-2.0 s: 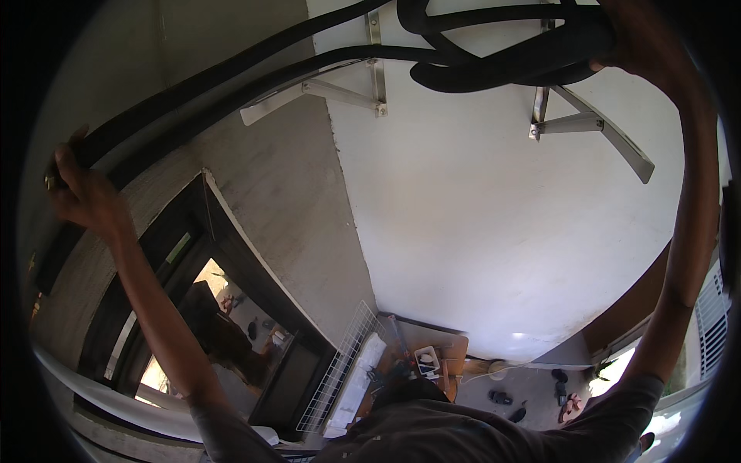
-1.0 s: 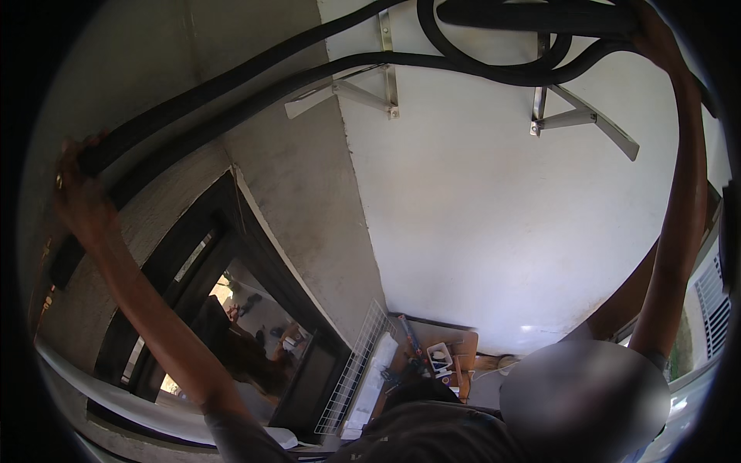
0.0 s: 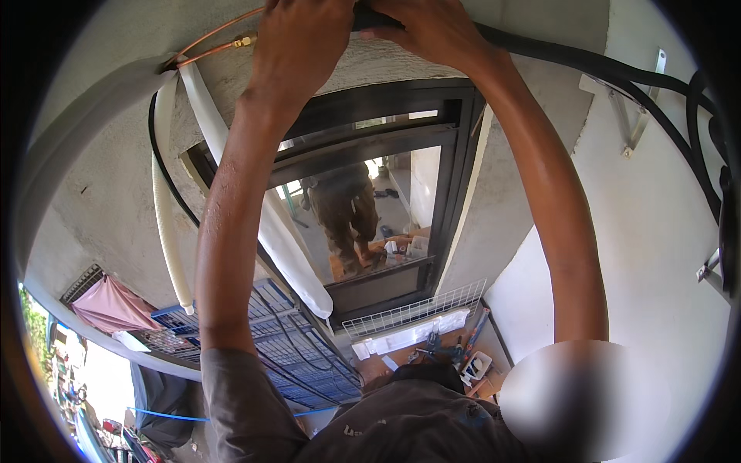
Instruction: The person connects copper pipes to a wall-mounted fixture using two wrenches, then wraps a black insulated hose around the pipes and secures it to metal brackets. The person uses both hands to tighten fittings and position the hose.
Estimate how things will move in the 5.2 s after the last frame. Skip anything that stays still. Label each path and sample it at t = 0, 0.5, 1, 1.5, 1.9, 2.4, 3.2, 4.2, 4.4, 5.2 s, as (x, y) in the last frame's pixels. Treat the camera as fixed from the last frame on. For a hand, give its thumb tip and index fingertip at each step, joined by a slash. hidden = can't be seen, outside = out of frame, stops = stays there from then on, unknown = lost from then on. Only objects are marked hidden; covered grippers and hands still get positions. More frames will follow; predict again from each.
thinner black insulated pipe: (556, 53) (592, 41) (606, 43) (611, 53) (553, 14) (529, 11) (553, 39) (551, 17) (547, 26) (516, 8)
left hand: (362, 2)/(346, 1) (367, 6)/outside (407, 16)/(378, 8) (422, 6)/outside (385, 9)/outside (321, 0)/outside (373, 18)/(364, 2) outside outside (310, 23)/(300, 1)
right hand: (372, 29)/outside (486, 32)/(495, 8) (504, 31)/(514, 12) (524, 34)/(534, 11) (394, 13)/outside (334, 7)/outside (389, 3)/outside outside outside outside

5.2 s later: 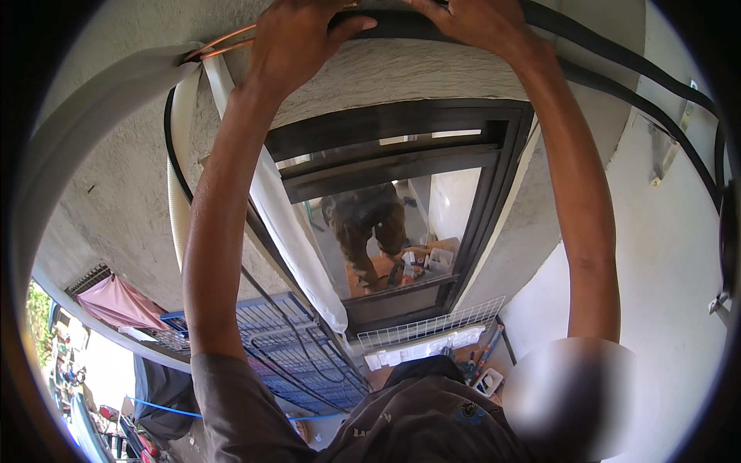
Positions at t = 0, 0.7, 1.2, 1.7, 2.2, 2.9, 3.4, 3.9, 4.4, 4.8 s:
left hand: (362, 22)/outside (358, 21)/outside (364, 21)/outside (374, 25)/outside (364, 10)/outside (365, 6)/outside outside outside outside outside
right hand: outside (397, 1)/outside (394, 0)/outside (398, 2)/outside (395, 1)/outside stops

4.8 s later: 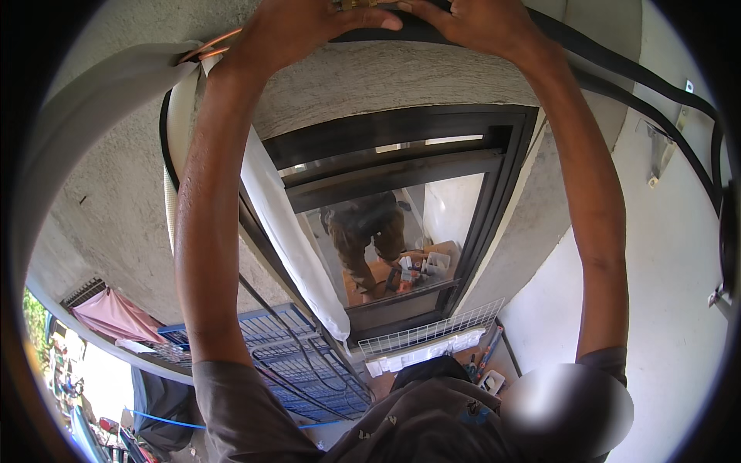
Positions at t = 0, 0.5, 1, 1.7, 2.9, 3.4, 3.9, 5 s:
shorter silver adjustable wrench: hidden hidden hidden hidden hidden (432, 373) (432, 373) (418, 385)

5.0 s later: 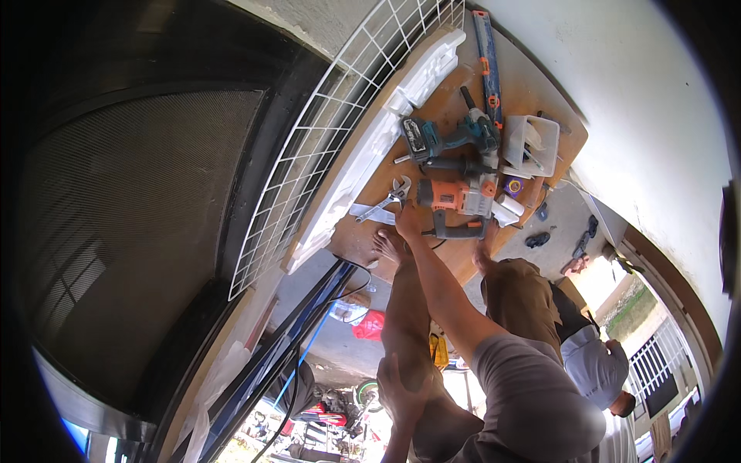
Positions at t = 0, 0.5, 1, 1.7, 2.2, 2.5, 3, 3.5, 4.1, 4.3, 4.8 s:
long silver adjustable wrench: (381, 205) (390, 203) (386, 236) hidden hidden hidden hidden hidden hidden hidden hidden
shorter silver adjustable wrench: (402, 199) (395, 200) (390, 217) hidden hidden hidden hidden hidden hidden hidden hidden
left hand: (429, 377)/(393, 355) (417, 377)/(380, 356) (413, 365)/(376, 348) unknown
right hand: (397, 209)/(405, 199) (382, 197)/(395, 205) (377, 226)/(383, 220) unknown

